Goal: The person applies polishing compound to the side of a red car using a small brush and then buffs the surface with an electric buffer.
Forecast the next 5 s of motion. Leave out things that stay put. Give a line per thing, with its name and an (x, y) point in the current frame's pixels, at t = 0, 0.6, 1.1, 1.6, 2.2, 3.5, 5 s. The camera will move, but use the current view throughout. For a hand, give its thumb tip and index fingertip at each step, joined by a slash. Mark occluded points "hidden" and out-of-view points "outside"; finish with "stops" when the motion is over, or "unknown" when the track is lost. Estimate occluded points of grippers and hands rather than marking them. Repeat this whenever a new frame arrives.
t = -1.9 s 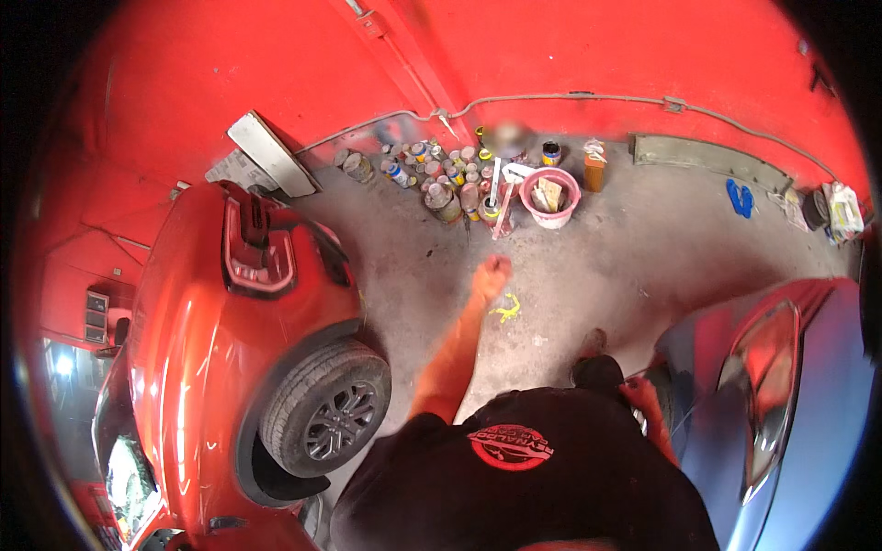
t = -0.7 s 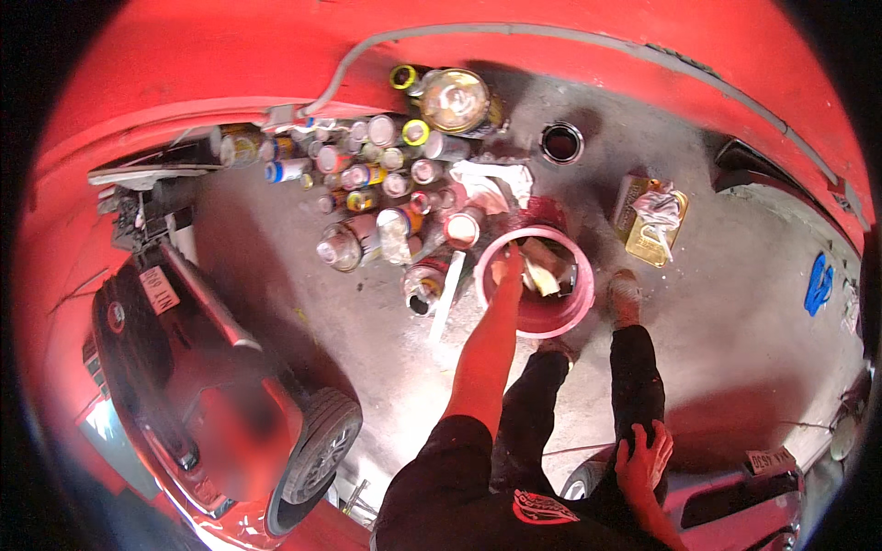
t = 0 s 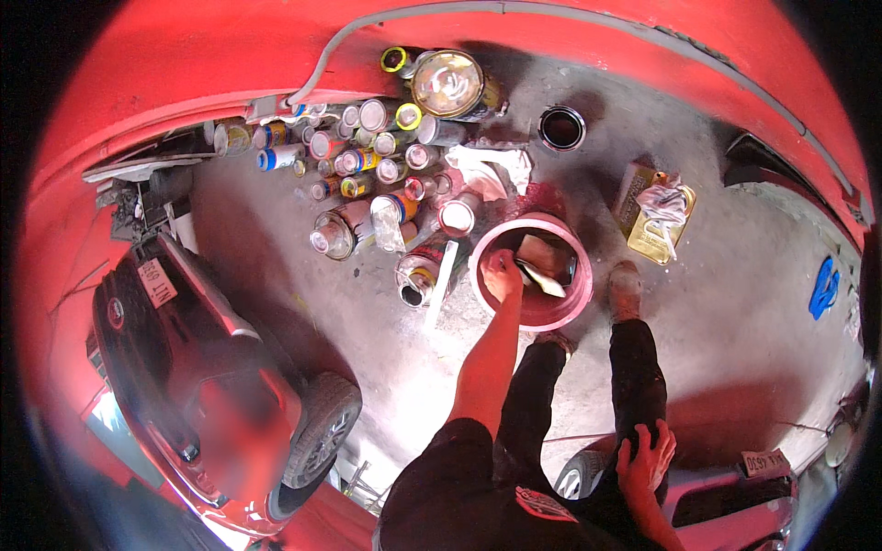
yellow toothbrush: hidden (508, 258) (519, 306) (518, 504) (631, 457) (514, 508) hidden
left hand: (509, 252)/(507, 255) (537, 283)/(539, 277) (478, 307)/(481, 303) (441, 507)/(460, 488) (499, 525)/(495, 505) (537, 518)/(545, 505) (522, 536)/(533, 520)
right hand: (629, 444)/(642, 429) (629, 441)/(641, 425) (639, 412)/(651, 390) (587, 509)/(590, 495) (685, 476)/(675, 479) (672, 435)/(687, 418) (616, 512)/(657, 484)

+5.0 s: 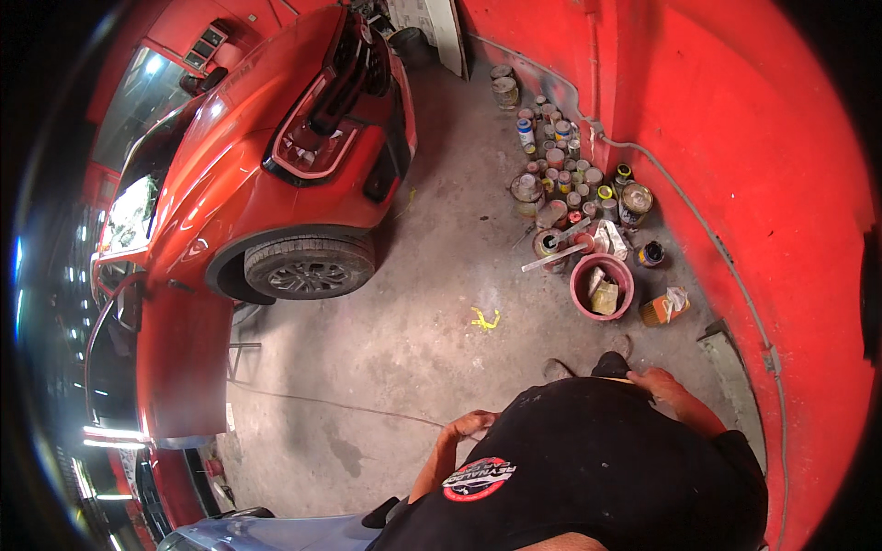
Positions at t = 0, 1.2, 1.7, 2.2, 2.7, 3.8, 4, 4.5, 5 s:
yellow toothbrush: hidden (539, 328) (495, 314) (405, 333) (333, 347) (253, 428) (245, 434) (220, 502) (203, 480)
left hand: (499, 422)/(508, 420) (531, 353)/(535, 363) (483, 332)/(496, 358) (483, 360)/(476, 369) (328, 402)/(341, 396) (246, 434)/(249, 429) (238, 435)/(242, 431) (216, 508)/(218, 507) (199, 481)/(202, 480)
right hand: (629, 376)/(643, 389) (580, 281)/(573, 288) (622, 363)/(635, 363) (475, 363)/(483, 352) (341, 338)/(359, 340) (261, 429)/(268, 427) (249, 433)/(259, 431) (250, 447)/(259, 442) (247, 447)/(253, 438)

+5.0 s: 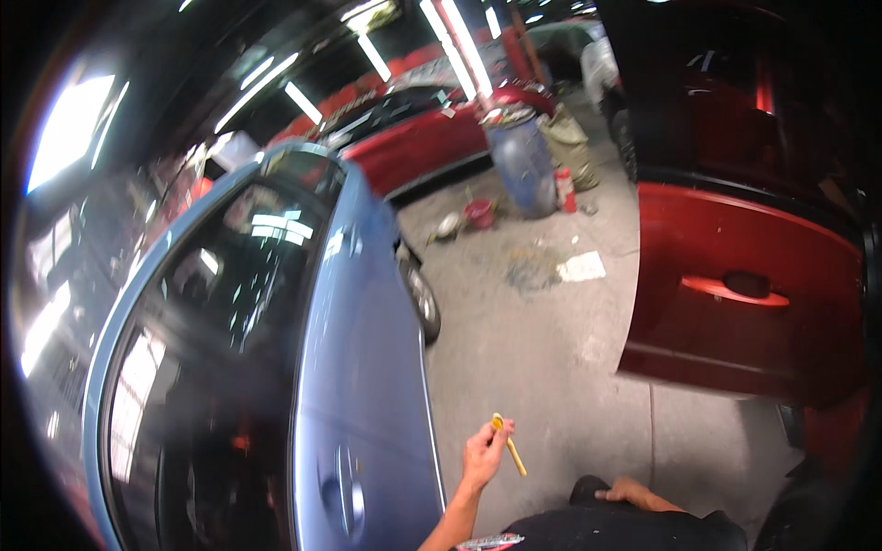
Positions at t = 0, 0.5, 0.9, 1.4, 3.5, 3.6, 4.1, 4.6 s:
yellow toothbrush: (511, 446) (472, 306) (534, 245) (558, 199) (572, 168) (571, 171) (596, 200) (592, 199)
left hand: (505, 427)/(510, 427) (469, 289)/(471, 289) (532, 230)/(535, 237) (552, 184)/(560, 191) (569, 157)/(571, 170) (571, 161)/(572, 174) (595, 189)/(598, 188) (592, 192)/(593, 200)
right hand: (597, 495)/(612, 496) (561, 392)/(567, 393) (567, 287)/(574, 298) (562, 209)/(557, 220) (604, 308)/(607, 315) (605, 301)/(608, 306) (599, 208)/(599, 218) (591, 204)/(586, 217)

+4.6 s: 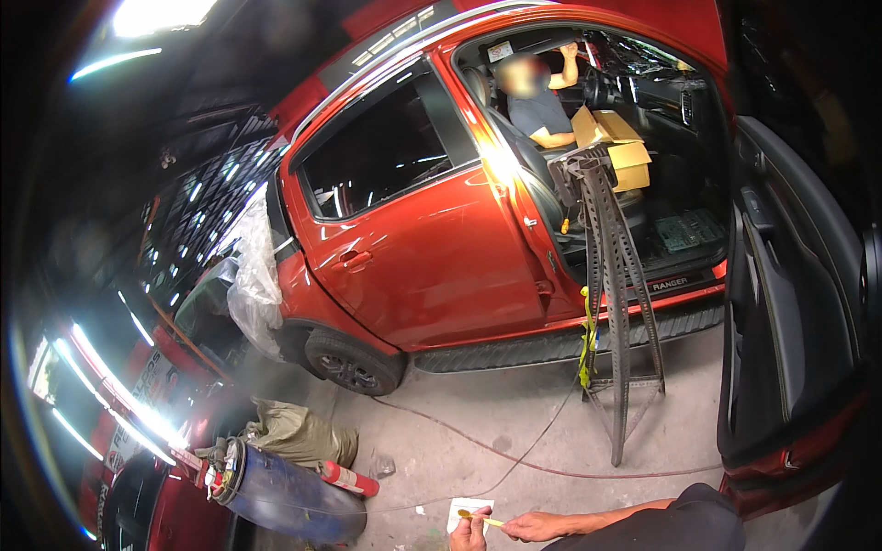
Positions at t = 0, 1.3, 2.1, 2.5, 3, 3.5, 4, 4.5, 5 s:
yellow toothbrush: (487, 521) outside outside outside (266, 522) (258, 506) (217, 501) (213, 483) (220, 479)
red and white compound tub: hidden (210, 478) (210, 478) (210, 478) (210, 478) (223, 469) (209, 515) (208, 497) (218, 495)
round white tub lid: hidden (205, 474) (205, 474) (205, 474) (205, 474) (219, 465) (207, 514) (207, 500) (210, 494)
left hand: (477, 516)/(487, 518) outside outside outside (210, 492)/(204, 486) (228, 472)/(218, 461) (201, 523)/(199, 501) (210, 507)/(202, 492) (209, 496)/(209, 485)
right hand: (500, 528)/(510, 540) outside outside outside (262, 526)/(271, 534) (255, 510)/(261, 518) (216, 499)/(224, 516) (208, 495)/(218, 493) (214, 499)/(224, 485)

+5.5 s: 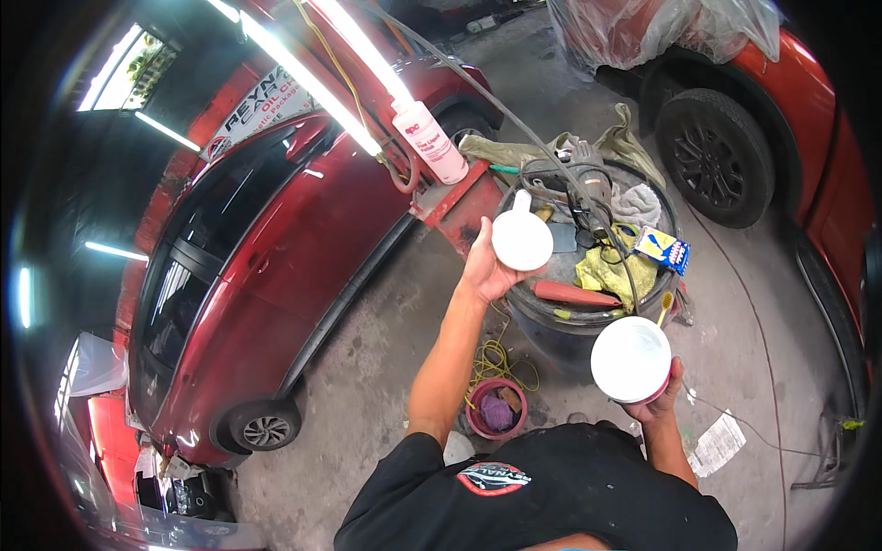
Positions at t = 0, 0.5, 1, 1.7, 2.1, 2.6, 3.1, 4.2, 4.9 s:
yellow toothbrush: (663, 311) (667, 315) (632, 331) (636, 328) (636, 333) (566, 355) (389, 424) (295, 384) (369, 351)
red and white compound tub: (633, 361) (640, 366) (609, 386) (613, 384) (614, 388) (573, 412) (408, 465) (290, 415) (289, 311)
round white tub lid: (522, 240) (542, 250) (542, 250) (542, 250) (542, 250) (542, 250) hidden hidden hidden
black-framed glasses: (601, 238) (601, 238) (605, 239) (525, 268) (560, 268) (569, 274) hidden hidden hidden
left hand: (484, 216)/(526, 216) (564, 291)/(553, 266) (591, 232)/(604, 221) (525, 284)/(538, 268) (579, 302)/(575, 281) (431, 443)/(423, 444) (415, 510)/(411, 505) (281, 421)/(291, 406) (283, 307)/(298, 302)
right hand: (679, 360)/(632, 333) (687, 353)/(637, 333) (658, 365)/(604, 357) (662, 362)/(608, 356) (662, 368)/(612, 361) (595, 369)/(553, 381) (405, 425)/(396, 447) (296, 398)/(311, 397) (378, 349)/(384, 347)

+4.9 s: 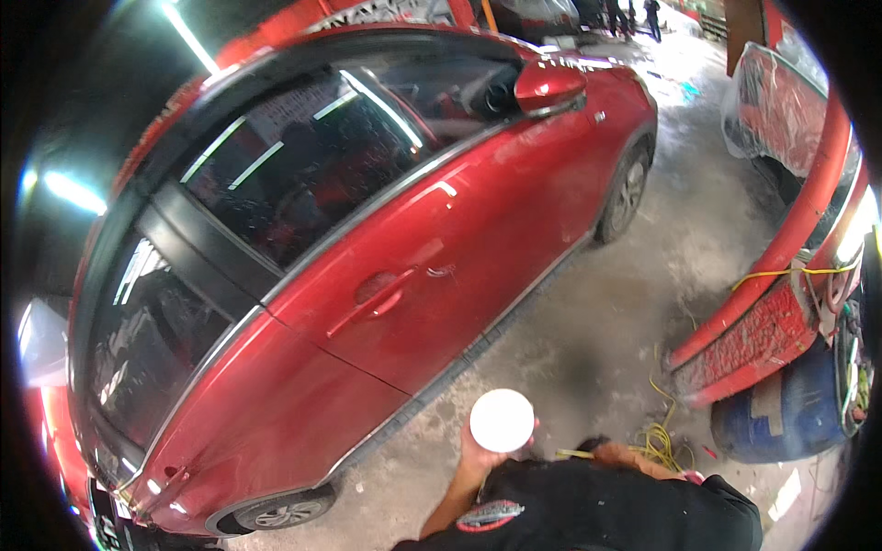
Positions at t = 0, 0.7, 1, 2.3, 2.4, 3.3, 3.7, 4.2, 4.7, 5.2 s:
yellow toothbrush: (577, 453) (607, 366) (574, 302) (539, 318) (542, 315) (584, 172) (543, 186) (480, 278) (535, 309) (535, 304)
red and white compound tub: (502, 422) (524, 345) (539, 337) (525, 340) (523, 337) (530, 332) (529, 335) (524, 335) stops
left hand: (470, 407)/(514, 398) (497, 342)/(521, 329) (515, 335)/(531, 327) (504, 341)/(514, 331) (504, 340)/(515, 329) (513, 331)/(524, 323) (511, 335)/(522, 327) (506, 337)/(517, 327) stops
right hand: (602, 453)/(604, 448) (619, 367)/(619, 370) (585, 302)/(587, 302) (554, 312)/(547, 310) (557, 309)/(550, 307) (586, 188)/(589, 178) (550, 201)/(552, 189) (500, 276)/(494, 272) (552, 302)/(541, 300) (556, 299)/(546, 296)

